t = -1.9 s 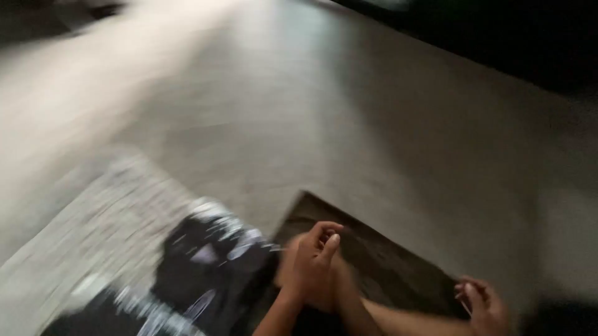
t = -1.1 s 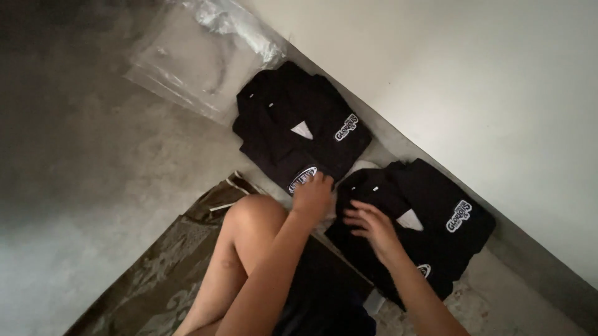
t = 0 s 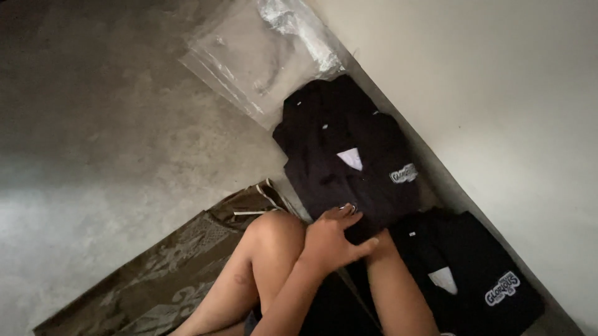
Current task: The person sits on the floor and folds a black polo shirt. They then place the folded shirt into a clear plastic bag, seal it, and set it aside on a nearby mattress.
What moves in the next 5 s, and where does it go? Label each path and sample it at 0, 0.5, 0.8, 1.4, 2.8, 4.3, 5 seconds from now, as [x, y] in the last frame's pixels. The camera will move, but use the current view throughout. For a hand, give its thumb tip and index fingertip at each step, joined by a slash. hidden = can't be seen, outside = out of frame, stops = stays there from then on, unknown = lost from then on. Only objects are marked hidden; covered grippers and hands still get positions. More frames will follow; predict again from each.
folded black polo shirt: [349, 163] [378, 169] [366, 191] [205, 198] [166, 247] [159, 252] [155, 260]
left hand: [375, 243]/[361, 216] [328, 160]/[322, 163] [310, 151]/[308, 147] [120, 216]/[124, 211] [102, 258]/[106, 260] [125, 266]/[128, 277] [120, 267]/[108, 272]
right hand: [375, 190]/[367, 183] [417, 189]/[412, 181] [421, 168]/[417, 160] [295, 146]/[290, 140] [204, 187]/[216, 180] [201, 223]/[219, 208] [195, 226]/[213, 198]

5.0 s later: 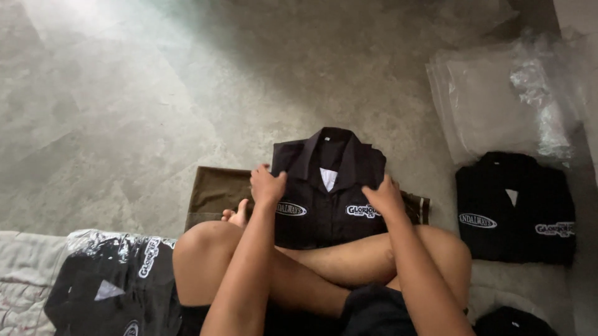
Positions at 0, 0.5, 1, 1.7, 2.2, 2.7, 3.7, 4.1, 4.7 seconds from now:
left hand: [284, 172]/[268, 168] [278, 153]/[274, 158] [272, 153]/[270, 154] [313, 157]/[301, 138] [285, 166]/[271, 158] [278, 188]/[266, 196] [273, 191]/[258, 193] [314, 197]/[292, 175] [316, 197]/[299, 169]
right hand: [361, 187]/[381, 178] [369, 167]/[376, 164] [369, 160]/[374, 158] [346, 163]/[360, 143] [359, 175]/[372, 154] [358, 196]/[375, 191] [355, 202]/[377, 195] [331, 204]/[348, 178] [329, 211]/[346, 177]

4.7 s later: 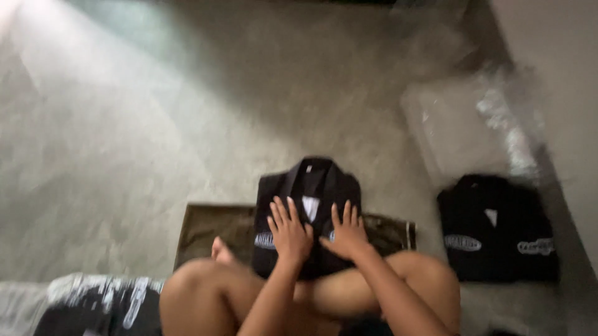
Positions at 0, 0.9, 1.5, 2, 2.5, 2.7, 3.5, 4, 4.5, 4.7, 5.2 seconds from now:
folded black polo shirt: [307, 217] [305, 205] [316, 199] [316, 200] [306, 221] stops
clear plastic bag: hidden [473, 122] [477, 122] [486, 110] [366, 134] [339, 165] [301, 188] [341, 183] [331, 193] [321, 202] [313, 176]
left hand: [307, 227]/[289, 200] [334, 227]/[324, 203] [338, 221]/[328, 200] [337, 223]/[327, 200] [330, 225]/[324, 204] [284, 186]/[278, 180] [242, 194]/[244, 199] [313, 227]/[311, 228] [279, 186]/[275, 190] [254, 181]/[257, 184] [253, 180]/[250, 192]
right hand: [320, 240]/[334, 206] [341, 188]/[339, 186] [443, 175]/[441, 171] [428, 150]/[432, 147] [331, 196]/[336, 196] [326, 222]/[329, 222] [364, 228]/[360, 227] [329, 223]/[322, 231] [314, 246]/[315, 249] [311, 270]/[311, 268] [320, 235]/[324, 231]

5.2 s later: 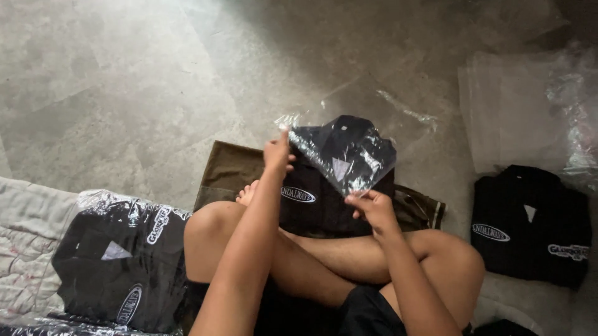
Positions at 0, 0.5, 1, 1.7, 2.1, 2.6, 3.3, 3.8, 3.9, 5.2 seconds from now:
folded black polo shirt: [337, 179] [337, 179] [337, 179] [337, 179] [339, 182] [340, 182] [398, 174] [410, 169] [405, 173] [392, 171]
clear plastic bag: [355, 135] [363, 146] [359, 147] [324, 148] [318, 159] [304, 149] [300, 148] [290, 146] [286, 146] [307, 152]
left hand: [287, 130]/[280, 142] [331, 162]/[331, 167] [332, 164]/[328, 165] [262, 141]/[242, 133] [310, 158]/[299, 139] [294, 154]/[280, 149] [294, 163]/[274, 156] [294, 166]/[280, 141] [298, 168]/[290, 144] [333, 192]/[321, 173]
right hand: [347, 197]/[351, 194] [340, 200]/[343, 194] [340, 199]/[342, 195] [399, 162]/[402, 163] [383, 179]/[398, 178] [376, 184]/[389, 177] [424, 171]/[427, 184] [388, 197]/[386, 214] [377, 204]/[383, 222] [385, 141]/[391, 124]

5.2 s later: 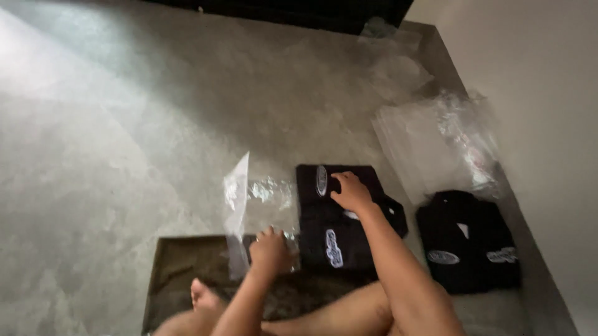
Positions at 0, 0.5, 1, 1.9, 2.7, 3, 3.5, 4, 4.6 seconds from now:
folded black polo shirt: [346, 220] [347, 218] [354, 232] [355, 235] [355, 229] [360, 231] [360, 228] [367, 222] [380, 212]
clear plastic bag: [262, 220] [260, 220] [262, 216] [243, 229] [229, 226] [235, 234] [233, 226] [230, 221] [250, 199]
left hand: [297, 255]/[280, 238] [296, 235]/[277, 225] [289, 244]/[280, 230] [299, 264]/[280, 240] [279, 245]/[266, 238] [303, 265]/[299, 233] [280, 199]/[288, 189] [281, 179]/[280, 178] [240, 236]/[234, 235]
right hand: [332, 194]/[333, 176] [320, 190]/[322, 167] [342, 260]/[343, 226] [341, 263]/[340, 228] [345, 244]/[337, 218] [358, 241]/[347, 217] [359, 240]/[343, 219] [370, 233]/[352, 210] [381, 222]/[373, 199]

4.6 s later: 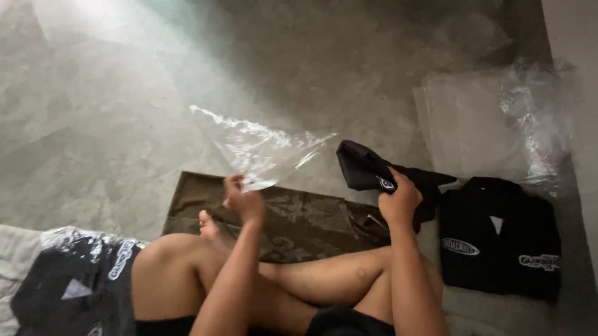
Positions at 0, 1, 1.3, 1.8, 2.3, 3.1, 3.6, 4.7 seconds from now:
folded black polo shirt: [392, 183] [383, 200] [382, 200] [383, 200] [373, 206] [356, 215] [356, 214] [355, 203]
clear plastic bag: [262, 149] [260, 163] [270, 183] [262, 182] [260, 176] [246, 172] [240, 176] [241, 187]
left hand: [248, 182]/[242, 180] [287, 214]/[286, 213] [310, 235]/[305, 233] [300, 218]/[279, 199] [278, 204]/[262, 175] [292, 209]/[283, 199] [299, 209]/[279, 199] [280, 183]/[280, 187]
right hand: [391, 193]/[387, 168] [378, 206]/[370, 182] [378, 207]/[370, 182] [383, 206]/[375, 178] [379, 213]/[363, 186] [362, 220]/[348, 193] [359, 211]/[351, 191] [362, 203]/[357, 185]

